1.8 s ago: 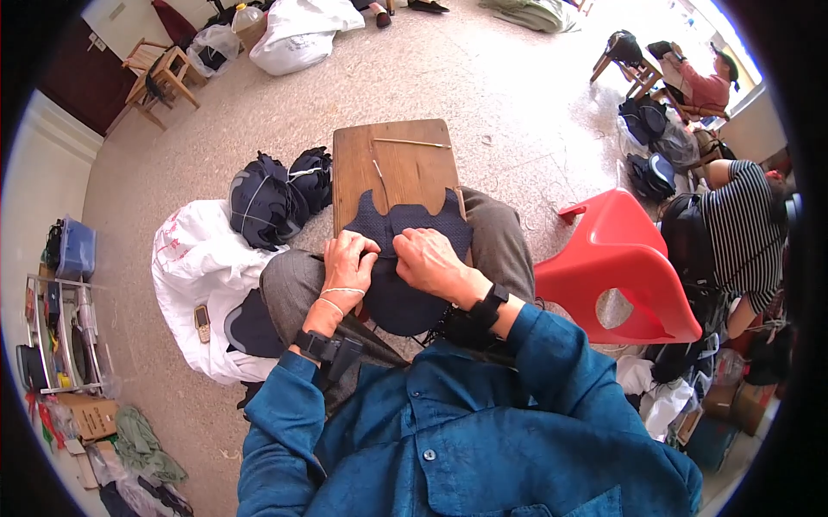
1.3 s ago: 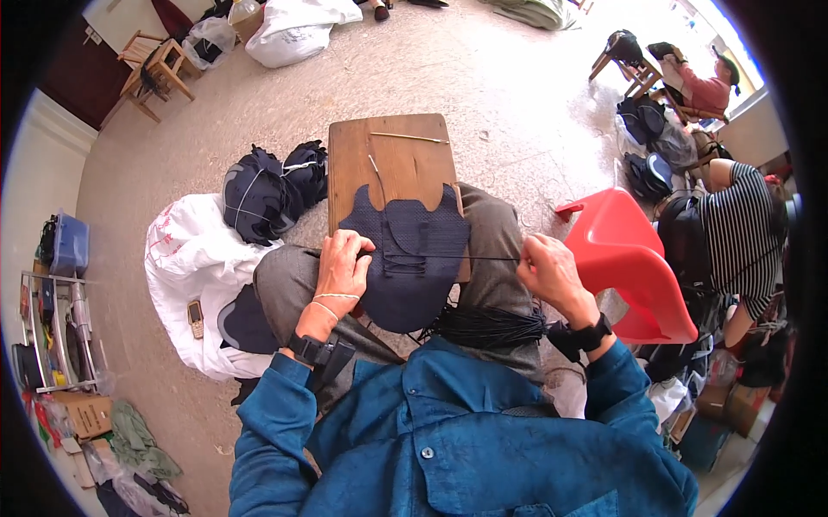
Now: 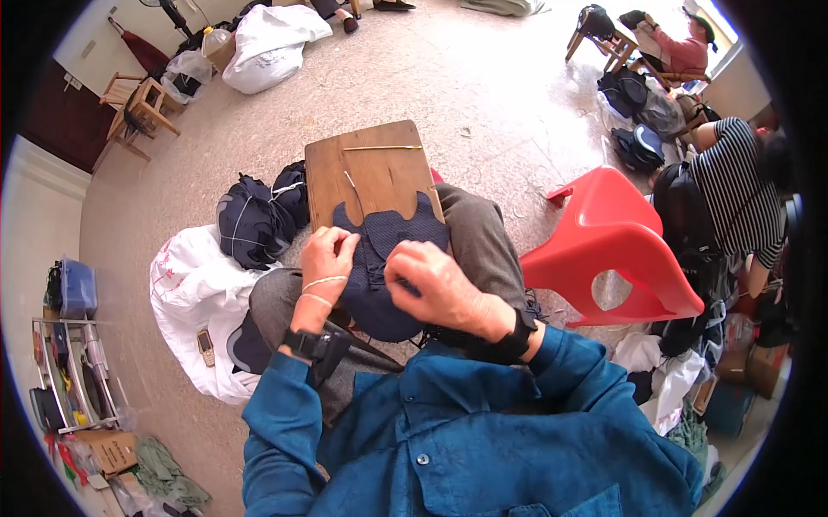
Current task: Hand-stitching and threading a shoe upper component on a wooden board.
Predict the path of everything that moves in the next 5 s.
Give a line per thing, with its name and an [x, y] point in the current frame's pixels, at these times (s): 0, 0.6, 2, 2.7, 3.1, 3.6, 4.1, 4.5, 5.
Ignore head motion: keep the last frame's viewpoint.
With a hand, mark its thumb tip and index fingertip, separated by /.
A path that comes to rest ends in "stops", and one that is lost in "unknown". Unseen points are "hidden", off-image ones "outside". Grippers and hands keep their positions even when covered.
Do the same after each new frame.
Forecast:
black shoelace: [375, 262] [394, 257] [377, 260] [377, 249] [386, 263] [386, 269] [406, 266] stops
short metal lacing needle: [349, 180] hidden hidden [379, 205] [378, 205] [345, 215] [311, 226] stops
short metal lacing needle: hidden [395, 237] hidden [394, 244] [389, 231] [407, 226] [415, 254] [415, 256] [408, 255]
left hand: [354, 235]/[348, 236] [389, 237]/[390, 234] [370, 212]/[396, 225] [384, 229]/[394, 233] [382, 230]/[394, 234] [339, 246]/[324, 228] [396, 269]/[393, 256] [397, 267]/[392, 257] [398, 268]/[396, 251]
right hand: [394, 285]/[396, 279] [407, 256]/[408, 251] [391, 283]/[386, 276] [392, 298]/[379, 289] [414, 247]/[407, 228] [424, 239]/[423, 240] [428, 258]/[432, 257] [424, 253]/[430, 253] [418, 256]/[417, 253]

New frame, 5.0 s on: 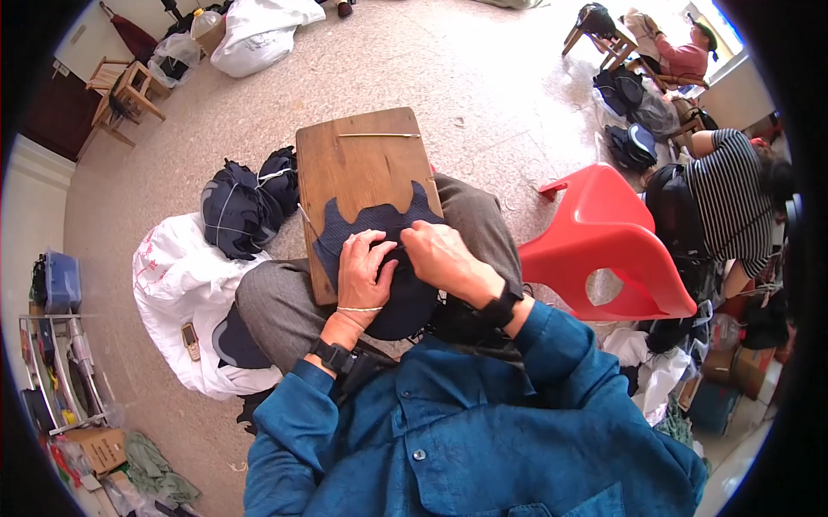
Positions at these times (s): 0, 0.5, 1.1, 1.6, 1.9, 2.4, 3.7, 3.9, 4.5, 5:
black shoelace: [400, 262] [394, 262] [394, 262] [402, 262] [375, 263] [381, 268] [382, 265] [382, 265] [376, 270] [375, 270]
short metal lacing needle: [304, 213] [304, 213] [304, 213] [304, 213] [304, 213] [304, 213] [356, 264] stops
short metal lacing needle: [403, 248] [396, 247] [385, 252] hidden hidden hidden [406, 219] [401, 223] [379, 249] [380, 249]
left hand: [392, 262]/[391, 244] [389, 251]/[389, 244] [382, 254]/[383, 251] [390, 249]/[389, 248] [320, 261]/[317, 257] [371, 269]/[368, 266] [347, 267]/[349, 261] [348, 272]/[349, 269] stops
right hand: [413, 249]/[413, 246] [412, 244]/[407, 239] [413, 245]/[409, 242] [417, 234]/[412, 230] [419, 233]/[413, 231] [391, 268]/[378, 244] [410, 229]/[400, 233] [408, 234]/[399, 237] [392, 259]/[388, 259] [393, 258]/[388, 258]

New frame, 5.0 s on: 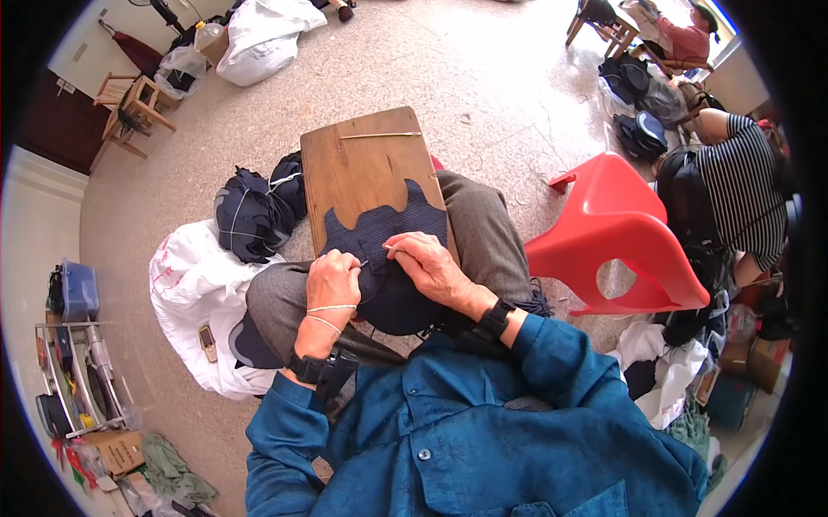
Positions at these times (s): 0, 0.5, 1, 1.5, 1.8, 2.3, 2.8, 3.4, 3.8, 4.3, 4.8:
black shoelace: [382, 268] [379, 267] [377, 269] [376, 268] [381, 267] [384, 264] [385, 264] [381, 264] [381, 266] [399, 251] [413, 251]
short metal lacing needle: [362, 265] [361, 262] [361, 260] [360, 259] [370, 255] [373, 252] [370, 254] [398, 235] [420, 220] [446, 202] hidden
left hand: [355, 267]/[355, 267] [355, 262]/[355, 261] [357, 260]/[355, 261] [355, 265]/[350, 266] [366, 259]/[362, 260] [367, 258]/[364, 257] [374, 262]/[367, 246] [359, 254]/[362, 238] [358, 255]/[360, 239] [373, 265]/[367, 246] [410, 250]/[406, 241]
right hand: [398, 255]/[393, 256] [396, 256]/[392, 257] [391, 264]/[388, 261] [391, 263]/[388, 259] [394, 258]/[391, 256] [399, 246]/[396, 248] [390, 246]/[388, 239] [388, 249]/[386, 246] [390, 246]/[389, 244] [450, 200]/[454, 198] [418, 219]/[416, 214]

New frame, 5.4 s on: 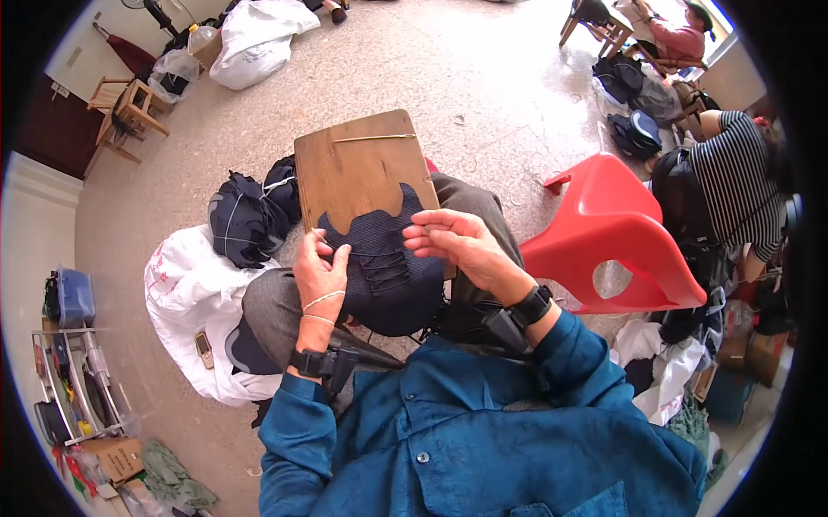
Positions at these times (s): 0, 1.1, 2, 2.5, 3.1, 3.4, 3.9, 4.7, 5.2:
black shoelace: [384, 264] [392, 261] [400, 262] [409, 258] [392, 266] [395, 261] [394, 254] [378, 260] [375, 266]
short metal lacing needle: hidden [409, 240] [413, 228] [429, 226] [437, 213] [440, 207] [418, 208] [368, 256] [366, 259]
short metal lacing needle: [314, 233] hidden [318, 265] stops
left hand: [345, 246]/[331, 236] [377, 260]/[371, 253] [388, 261]/[384, 240] [396, 259]/[397, 244] [373, 285]/[369, 283] [384, 278]/[380, 277] [384, 278]/[380, 277] [345, 256]/[353, 254] [348, 257]/[356, 257]
right hand: [430, 230]/[413, 219] [421, 242]/[425, 241] [422, 231]/[424, 234] [433, 233]/[432, 235] [433, 269]/[421, 261] [432, 225]/[420, 226] [412, 217]/[404, 224] [383, 258]/[380, 253] [381, 263]/[382, 260]

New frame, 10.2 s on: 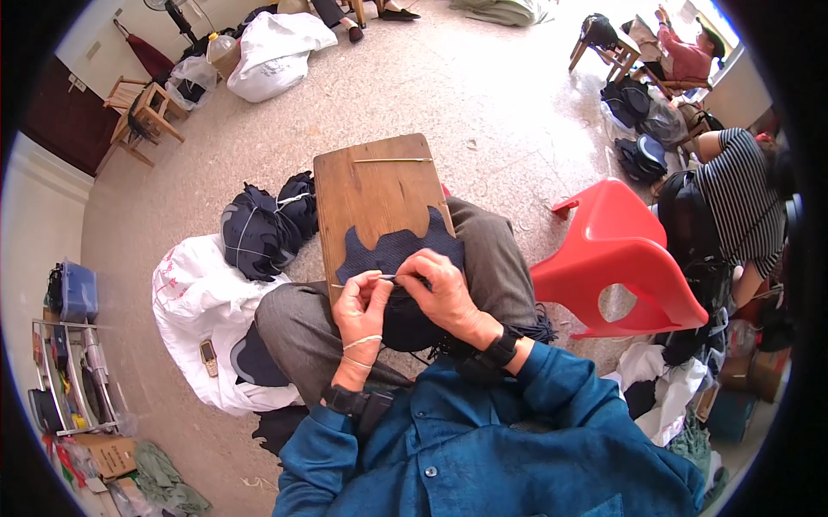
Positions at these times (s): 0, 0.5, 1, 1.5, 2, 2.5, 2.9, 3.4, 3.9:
black shoelace: [399, 287] [409, 283] [417, 281] [418, 278] [413, 284] [410, 283] [415, 283] [407, 281] [399, 286]
short metal lacing needle: [387, 277] [425, 265] [430, 261] [418, 259] [414, 263] [404, 268] hidden hidden hidden
left hand: [390, 285]/[383, 278] [395, 299]/[391, 288] [405, 274]/[403, 264] [408, 271]/[408, 258] [409, 268]/[406, 261] [399, 272]/[400, 267] [406, 270]/[406, 265] [389, 264]/[386, 262] [380, 273]/[379, 269]
right hand: [403, 278]/[406, 275] [438, 266]/[439, 265] [441, 265]/[443, 262] [427, 259]/[430, 259] [425, 259]/[422, 256] [435, 253]/[426, 249] stops

